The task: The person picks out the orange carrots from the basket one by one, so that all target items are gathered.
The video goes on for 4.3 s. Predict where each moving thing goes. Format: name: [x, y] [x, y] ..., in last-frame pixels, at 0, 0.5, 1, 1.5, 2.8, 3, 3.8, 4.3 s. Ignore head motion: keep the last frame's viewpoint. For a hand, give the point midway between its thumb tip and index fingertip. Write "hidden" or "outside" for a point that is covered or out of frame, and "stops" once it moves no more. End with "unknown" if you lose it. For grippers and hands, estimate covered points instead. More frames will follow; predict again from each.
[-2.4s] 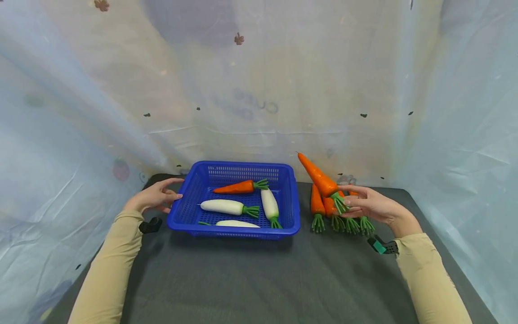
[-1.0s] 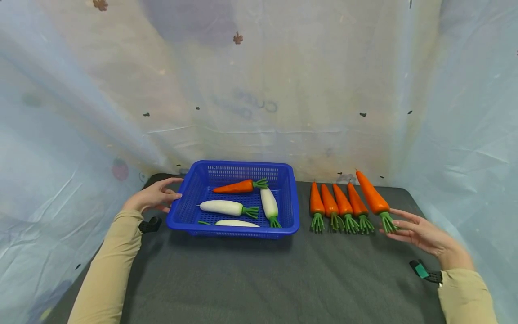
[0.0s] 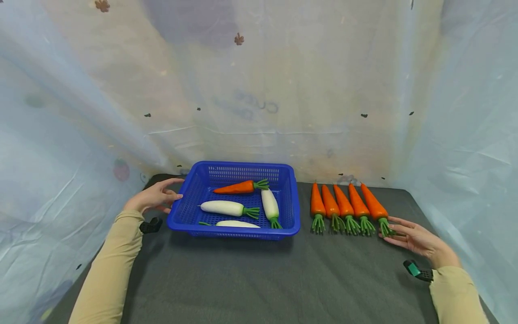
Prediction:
right hand: [389, 223] [385, 222] [382, 224] [384, 221] [371, 183] [354, 172] [279, 166] [257, 173]

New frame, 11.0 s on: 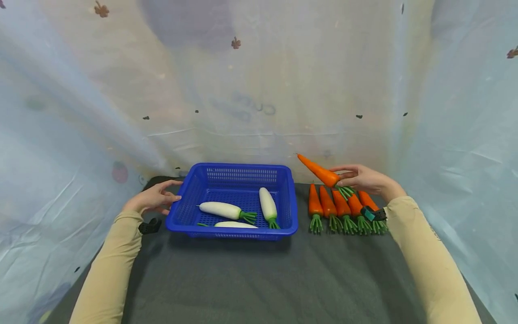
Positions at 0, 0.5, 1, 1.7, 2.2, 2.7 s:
orange carrot with green top: [322, 173] [345, 181] [362, 190] [378, 195] [385, 201] hidden
right hand: [331, 177] [355, 186] [372, 196] [388, 203] [393, 210] unknown

